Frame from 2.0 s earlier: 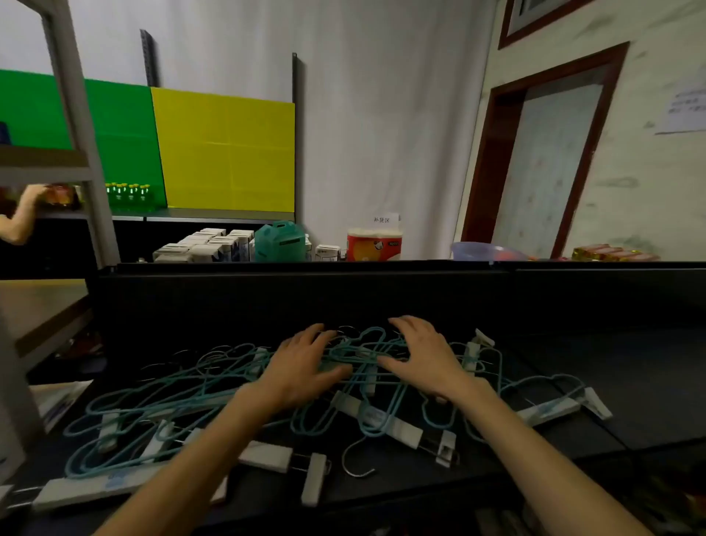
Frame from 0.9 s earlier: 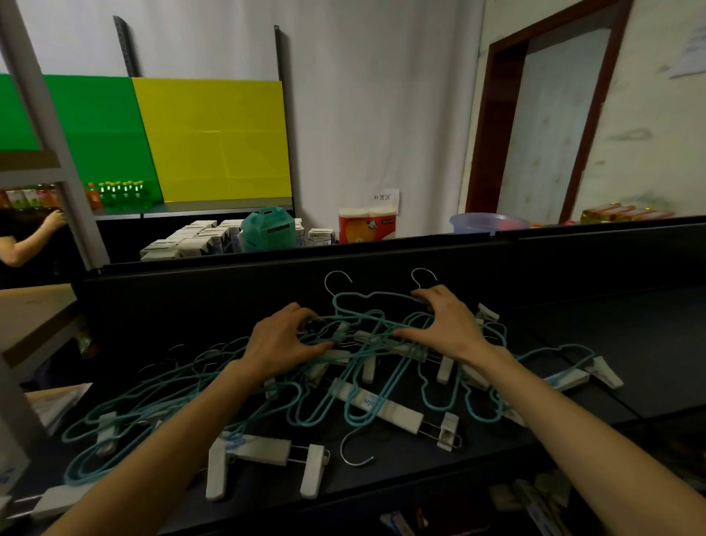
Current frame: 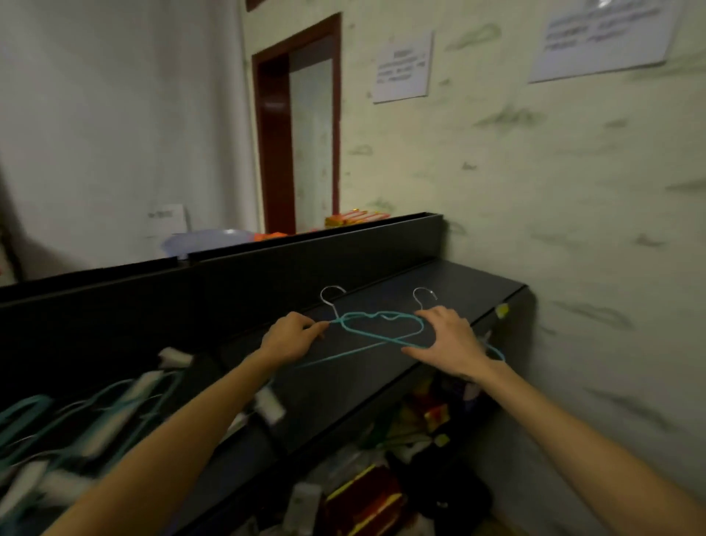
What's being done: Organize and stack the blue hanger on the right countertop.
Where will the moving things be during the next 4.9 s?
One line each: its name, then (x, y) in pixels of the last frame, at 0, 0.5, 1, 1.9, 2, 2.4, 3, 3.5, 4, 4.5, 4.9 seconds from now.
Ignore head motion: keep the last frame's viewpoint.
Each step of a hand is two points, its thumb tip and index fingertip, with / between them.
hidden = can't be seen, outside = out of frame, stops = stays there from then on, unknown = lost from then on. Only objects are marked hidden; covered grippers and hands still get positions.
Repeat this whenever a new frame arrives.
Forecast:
blue plastic hanger: (336, 340) (428, 307) (440, 273) (448, 273) (451, 273) (454, 272) hidden hidden hidden hidden hidden
blue plastic hanger: (421, 336) (481, 287) (464, 265) (442, 277) stops
left hand: (327, 321)/(322, 342) (412, 294)/(413, 304) (425, 263)/(428, 273) (440, 282)/(422, 272) (443, 281)/(424, 272) (419, 272)/(397, 269) (278, 369)/(228, 377) outside outside outside outside
right hand: (401, 346)/(414, 310) (477, 297)/(482, 270) (466, 272)/(456, 252) (461, 276)/(444, 263) (461, 276)/(444, 263) (455, 267)/(447, 251) (339, 332)/(324, 299) outside outside outside outside

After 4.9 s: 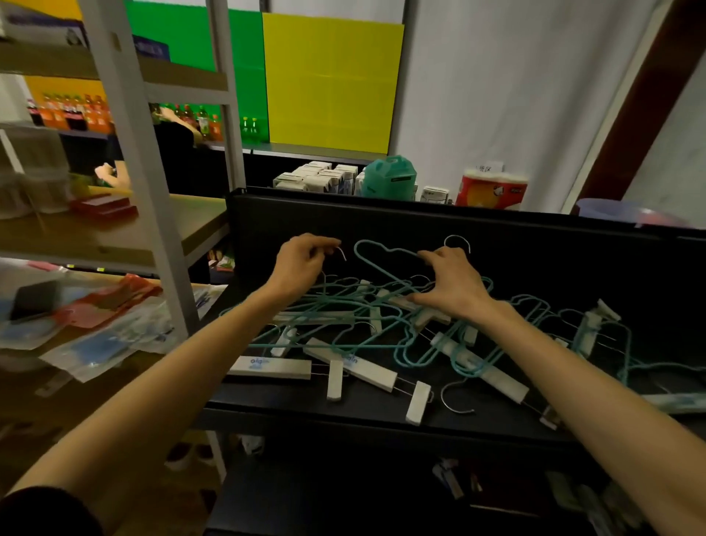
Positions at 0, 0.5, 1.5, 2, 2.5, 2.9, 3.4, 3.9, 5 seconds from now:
blue plastic hanger: (312, 304) (338, 305) (320, 302) (512, 287) outside outside outside outside outside
blue plastic hanger: (430, 279) (437, 277) (420, 272) (658, 317) outside outside outside outside outside
left hand: (317, 249)/(337, 241) (327, 238)/(343, 242) (338, 315)/(330, 264) (539, 305)/(515, 257) outside outside outside outside outside
right hand: (407, 295)/(423, 250) (413, 294)/(428, 249) (397, 294)/(415, 244) (629, 334)/(662, 284) outside outside outside outside outside

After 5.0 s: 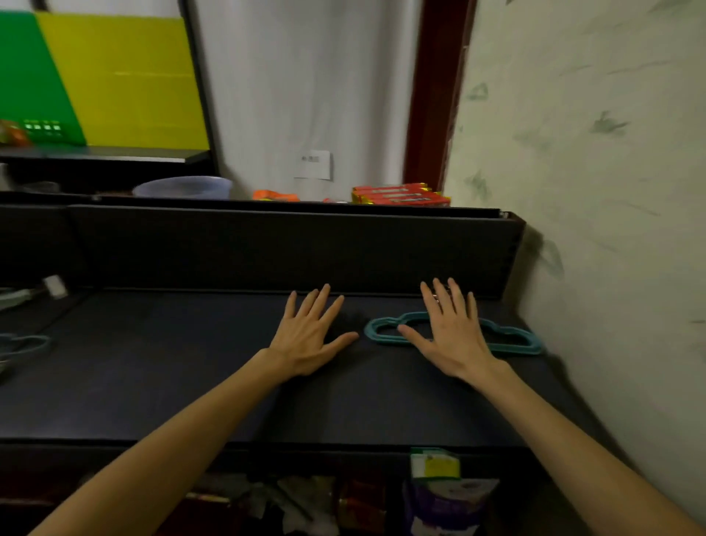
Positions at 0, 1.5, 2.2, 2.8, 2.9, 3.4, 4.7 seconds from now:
blue plastic hanger: hidden hidden outside outside outside outside (169, 371)
blue plastic hanger: hidden hidden outside outside outside outside (216, 488)
left hand: (344, 332)/(332, 292) outside outside outside outside outside (210, 392)/(238, 331)
right hand: (392, 323)/(414, 282) outside outside outside outside outside (229, 529)/(305, 486)

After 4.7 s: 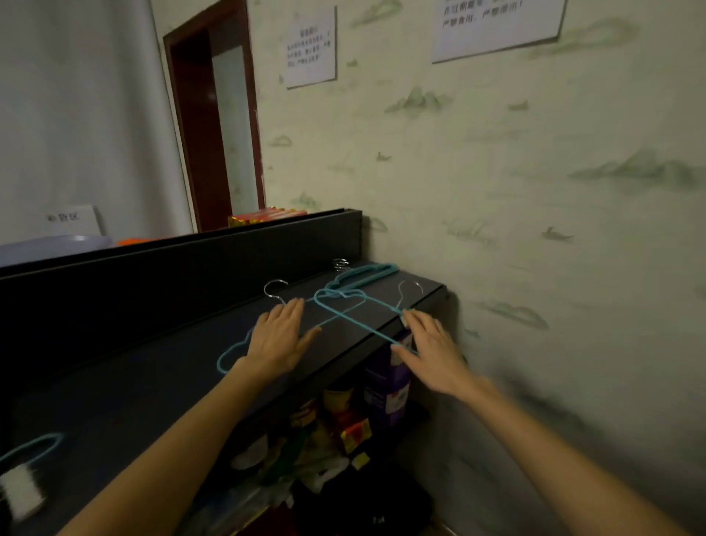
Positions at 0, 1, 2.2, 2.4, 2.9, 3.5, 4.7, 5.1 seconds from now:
blue plastic hanger: (292, 326) (336, 264) (362, 273) stops
blue plastic hanger: (386, 324) (369, 266) (374, 264) (373, 266) (376, 264) hidden hidden hidden
left hand: (320, 326)/(301, 295) (353, 266)/(333, 252) (367, 281)/(339, 274) (364, 284)/(340, 277) (306, 290)/(273, 277) unknown
right hand: (395, 343)/(408, 307) (379, 277)/(360, 262) (380, 276)/(365, 260) (381, 278)/(365, 262) (325, 266)/(322, 242) outside unknown

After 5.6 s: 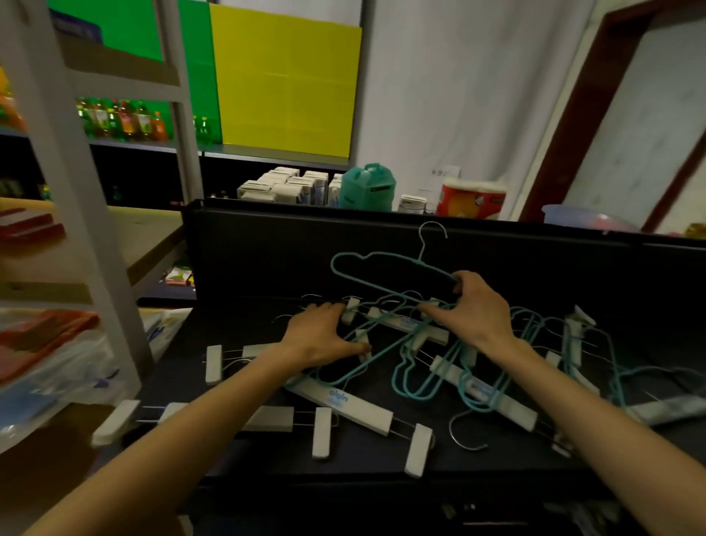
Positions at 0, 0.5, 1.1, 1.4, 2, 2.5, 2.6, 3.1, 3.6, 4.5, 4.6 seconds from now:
blue plastic hanger: (411, 287) (417, 288) (656, 336) outside outside outside outside outside outside outside outside
blue plastic hanger: (359, 345) (316, 309) (536, 312) outside outside outside outside outside outside outside outside
left hand: (370, 342)/(346, 306) (355, 304)/(333, 285) (597, 334)/(565, 279) outside outside outside outside outside outside outside outside
right hand: (420, 303)/(453, 273) (422, 309)/(464, 287) outside outside outside outside outside outside outside outside outside

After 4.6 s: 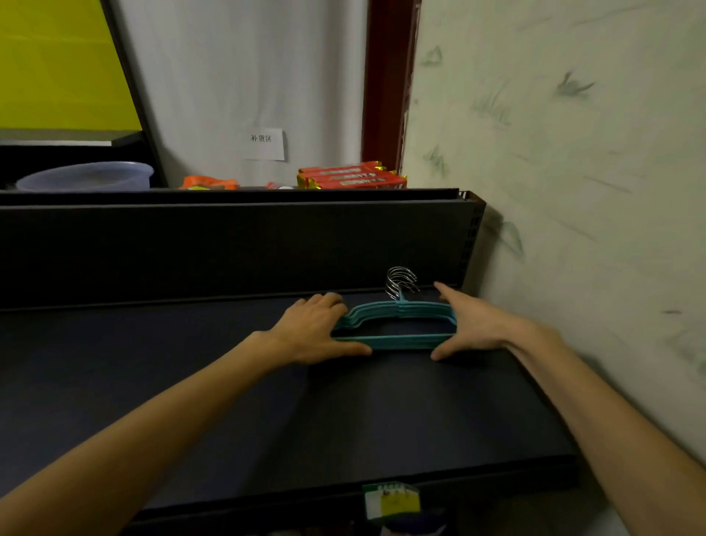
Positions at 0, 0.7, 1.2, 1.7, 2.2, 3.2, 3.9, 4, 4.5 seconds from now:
blue plastic hanger: (397, 319) hidden hidden hidden hidden hidden hidden (353, 328) (353, 328)
left hand: (368, 348)/(348, 309) outside outside outside outside outside outside outside outside
right hand: (427, 353)/(435, 282) outside outside outside outside outside outside outside outside

